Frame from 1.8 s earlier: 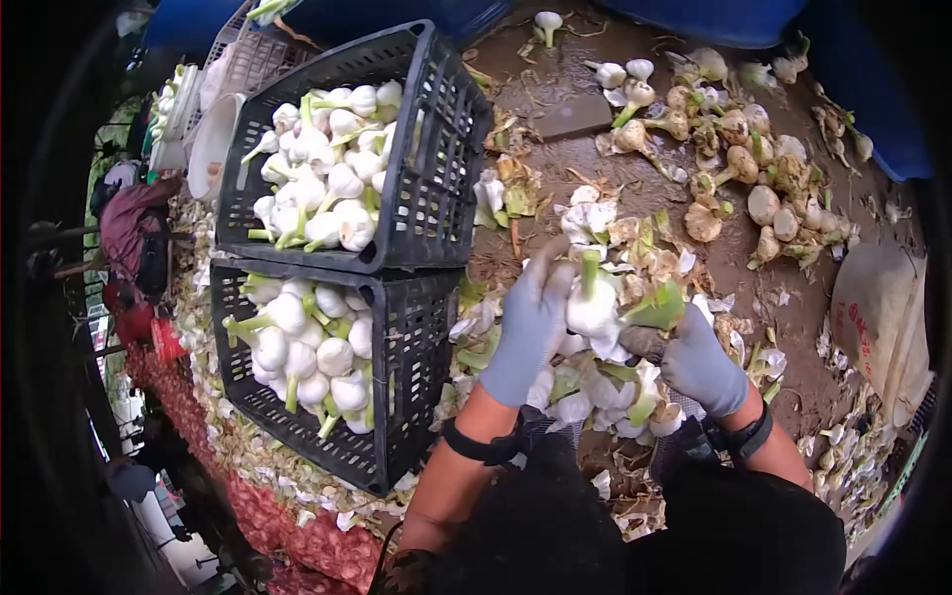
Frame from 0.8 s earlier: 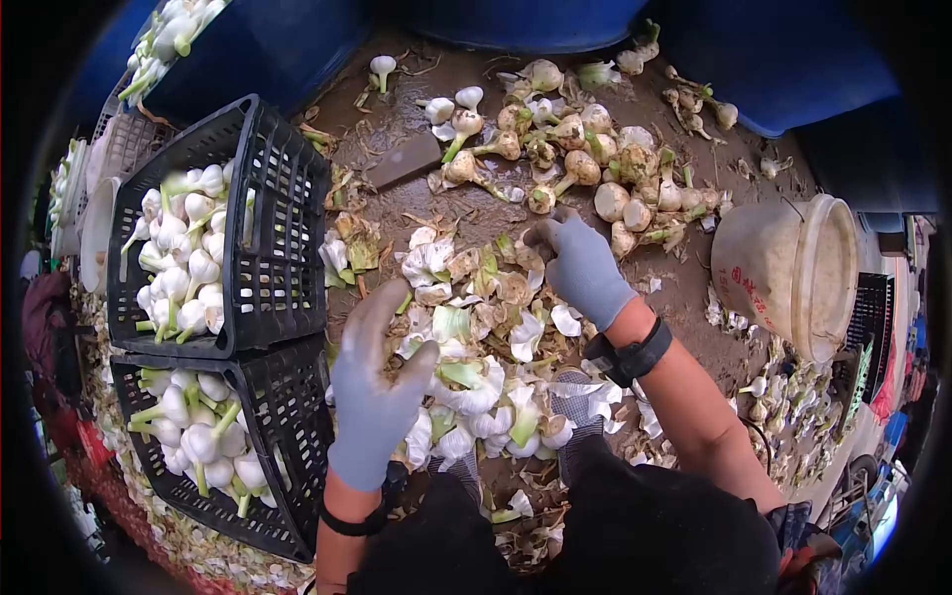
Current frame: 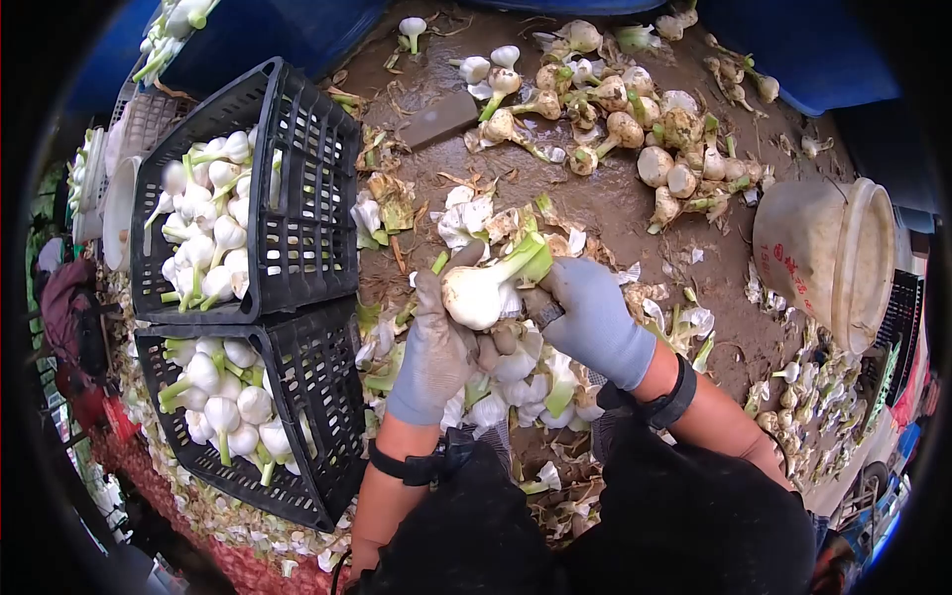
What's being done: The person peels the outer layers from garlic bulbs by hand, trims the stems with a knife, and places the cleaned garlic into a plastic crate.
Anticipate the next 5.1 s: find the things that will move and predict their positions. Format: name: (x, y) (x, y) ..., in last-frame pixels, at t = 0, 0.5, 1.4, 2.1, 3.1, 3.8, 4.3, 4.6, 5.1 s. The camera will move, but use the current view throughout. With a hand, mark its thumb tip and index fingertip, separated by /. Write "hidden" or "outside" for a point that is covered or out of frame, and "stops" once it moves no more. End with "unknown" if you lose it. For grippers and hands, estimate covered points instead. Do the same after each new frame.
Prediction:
garlic bulb with green stem: hidden hidden (704, 158) (498, 311) (454, 316) (183, 412) hidden hidden hidden
small garlic bulb with green stem: hidden hidden hidden hidden (671, 195) (671, 195) (508, 293) (500, 312) (483, 304)
left hand: (417, 278)/(482, 254) (509, 309)/(477, 263) (281, 343)/(239, 299) (512, 338)/(476, 276) (472, 311)/(465, 291) (161, 424)/(151, 402) (531, 307)/(524, 242) (526, 330)/(501, 270) (429, 282)/(494, 262)
right hand: (516, 291)/(522, 274) (511, 321)/(506, 313) (686, 170)/(692, 141) (526, 275)/(535, 313) (516, 340)/(516, 327) (622, 294)/(590, 248) (566, 256)/(550, 250) (521, 291)/(530, 309) (522, 304)/(531, 302)

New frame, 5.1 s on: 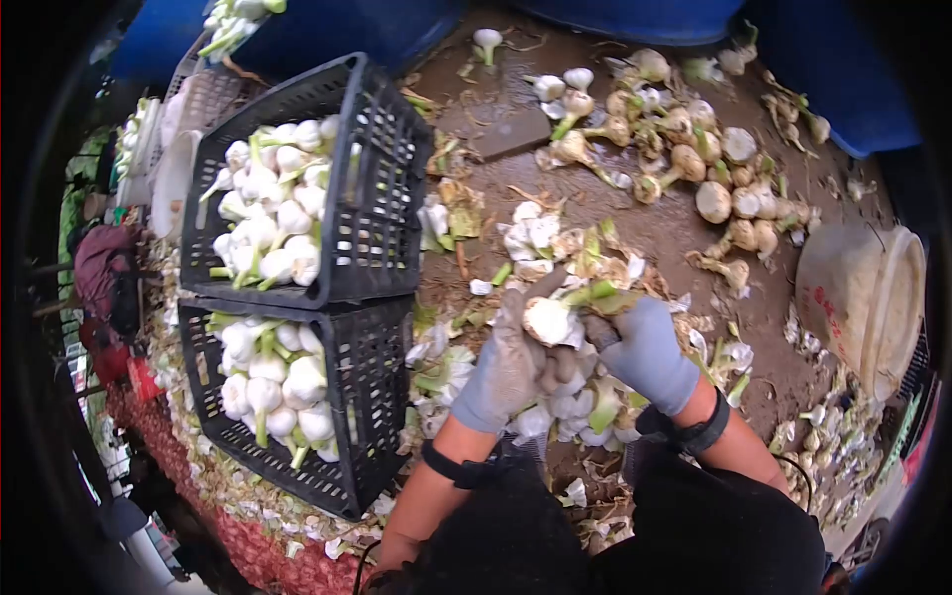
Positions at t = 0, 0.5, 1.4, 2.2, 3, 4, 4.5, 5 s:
small garlic bulb with green stem: (547, 318) (537, 320) (251, 187) hidden hidden hidden hidden hidden
garlic bulb with green stem: (736, 274) (736, 274) (736, 274) (577, 315) (542, 297) hidden hidden hidden
garlic bulb with long green stem: (577, 104) (577, 104) (577, 104) (577, 104) (577, 104) (561, 189) (544, 288) (541, 277)
left hand: (505, 292)/(563, 280) (511, 299)/(519, 278) (259, 281)/(303, 204) (595, 340)/(593, 287) (530, 270)/(526, 246) (561, 233)/(526, 166) (569, 326)/(546, 254) (545, 285)/(548, 239)
right hand: (586, 323)/(593, 321) (576, 348)/(554, 328) (658, 320)/(659, 289) (607, 300)/(609, 321) (586, 325)/(571, 309) (561, 189)/(549, 156) (571, 272)/(562, 291) (570, 284)/(567, 286)

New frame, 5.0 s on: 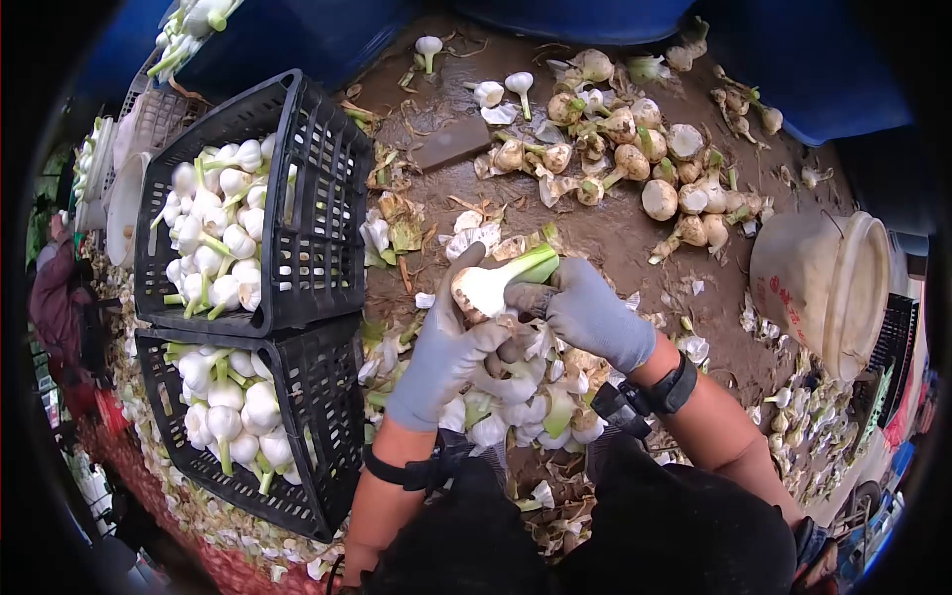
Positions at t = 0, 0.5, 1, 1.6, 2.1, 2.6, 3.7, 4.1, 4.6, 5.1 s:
garlic bulb with long green stem: (479, 292) (458, 299) (150, 231) hidden hidden hidden hidden hidden hidden hidden
small garlic bulb with long stem: (509, 155) (509, 155) (509, 155) (509, 287) (486, 301) (479, 290) hidden hidden hidden hidden
garlic bulb with thin stem: (556, 156) (556, 156) (556, 156) (556, 156) (556, 156) (556, 156) (556, 156) (477, 252) (484, 302) (487, 294)
left hand: (479, 303)/(485, 252) (419, 276)/(445, 261) (164, 278)/(219, 184) (529, 298)/(500, 246) (501, 321)/(476, 279) (482, 297)/(469, 252) (364, 255)/(377, 230) (463, 277)/(439, 223) (497, 328)/(480, 268) (513, 318)/(485, 261)
right hand: (509, 296)/(507, 297) (544, 296)/(544, 284) (534, 271)/(513, 253) (511, 253)/(508, 257) (506, 285)/(512, 309) (506, 295)/(515, 300) (484, 387)/(459, 375) (509, 242)/(494, 231) (497, 281)/(506, 303) (513, 294)/(513, 301)

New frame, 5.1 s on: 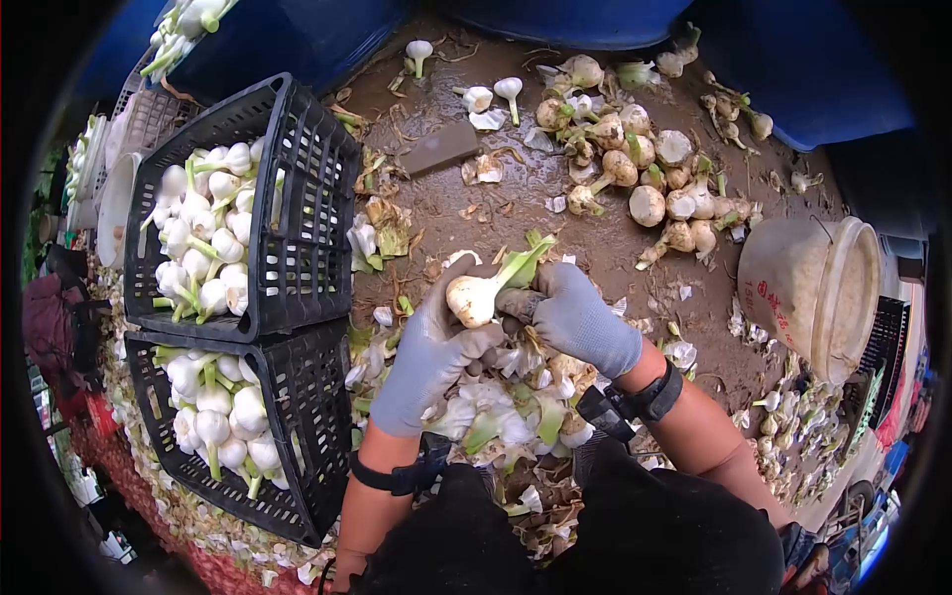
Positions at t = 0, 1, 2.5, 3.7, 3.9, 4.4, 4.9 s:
small brownish garlic bulb: (582, 199) (562, 221) (481, 287) hidden hidden hidden hidden
white peeled garlic bulb: (418, 51) (418, 51) (418, 51) (416, 53) (415, 73) (196, 84) hidden
white peeled garlic bulb: (509, 89) (509, 89) (509, 89) hidden hidden (169, 79) hidden
white peeled garlic bulb: (478, 98) (478, 98) (478, 98) hidden hidden (167, 103) hidden
left hand: (497, 326)/(470, 267) (505, 270)/(477, 224) (487, 285)/(464, 245) (308, 211)/(269, 177) (310, 207)/(273, 174) (306, 208)/(276, 172) (303, 215)/(273, 177)
right hand: (498, 301)/(498, 307) (580, 225)/(572, 211) (506, 301)/(492, 285) (419, 47)/(402, 34) (406, 66)/(409, 57) (181, 96)/(202, 30) (577, 90)/(577, 79)

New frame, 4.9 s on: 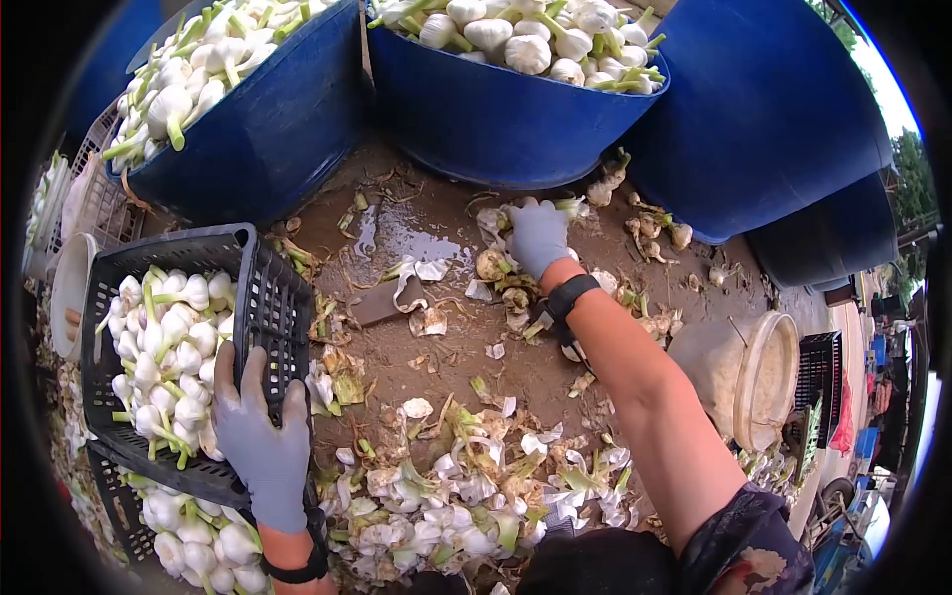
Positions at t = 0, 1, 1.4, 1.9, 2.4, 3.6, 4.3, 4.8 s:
garlic bulb with thick stem: (530, 213) (426, 506) (426, 489) (403, 499) (193, 590) hidden hidden hidden
large garlic bulb: (577, 346) (577, 346) (577, 346) (577, 346) (577, 346) (438, 475) (433, 465) (415, 499)
left hand: (286, 394)/(255, 356) (429, 528)/(417, 472) (458, 520)/(393, 450) (387, 508)/(391, 495) (176, 577)/(152, 558) (478, 519)/(443, 464) (429, 490)/(403, 456) (375, 534)/(403, 511)
right hand: (515, 241)/(516, 228) (459, 495)/(469, 491) (453, 492)/(441, 491) (451, 489)/(437, 479) (484, 532)/(453, 509) (476, 477)/(481, 498) (464, 516)/(447, 503) (498, 452)/(498, 442)

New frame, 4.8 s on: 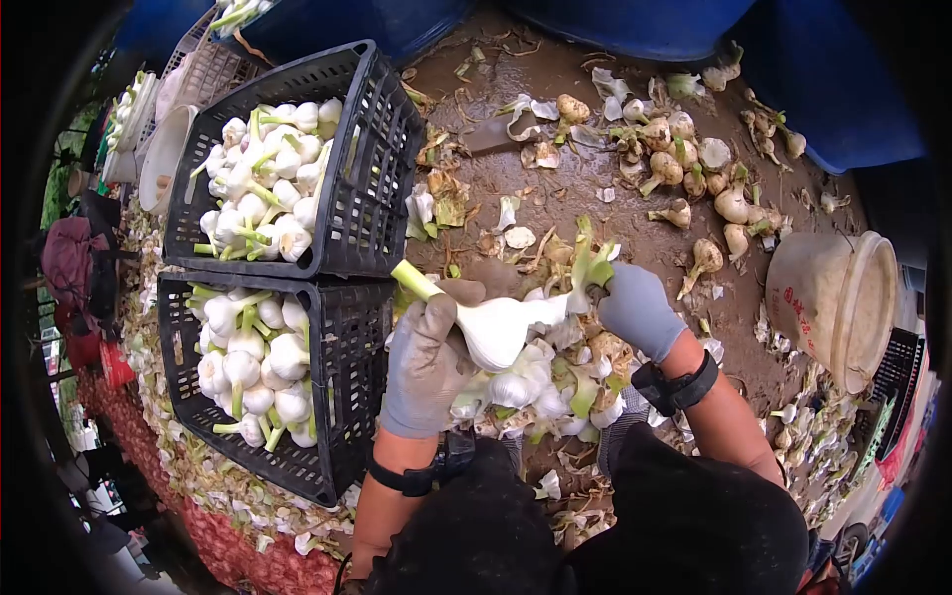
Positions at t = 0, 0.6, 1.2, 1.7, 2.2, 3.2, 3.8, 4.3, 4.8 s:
garlic bulb with long stem: (708, 256) (710, 257) (569, 302) (541, 278) (532, 283) (480, 286) (187, 338) (212, 339) (212, 339)
small garlic bulb with short stem: (678, 213) (678, 213) (678, 213) (678, 213) (678, 213) (678, 213) (677, 213) (561, 284) (547, 284)
left hand: (437, 304)/(478, 287) (489, 296)/(474, 246) (570, 331)/(563, 264) (538, 287)/(533, 241) (521, 280)/(515, 255) (431, 278)/(444, 246) (180, 351)/(154, 331) (571, 307)/(563, 243) (545, 276)/(564, 244)
right hand: (596, 283)/(597, 275) (698, 273)/(695, 253) (578, 292)/(580, 314) (561, 282)/(557, 276) (562, 312)/(556, 296) (620, 300)/(618, 290) (674, 236)/(661, 201) (602, 262)/(581, 257) (583, 280)/(588, 279)

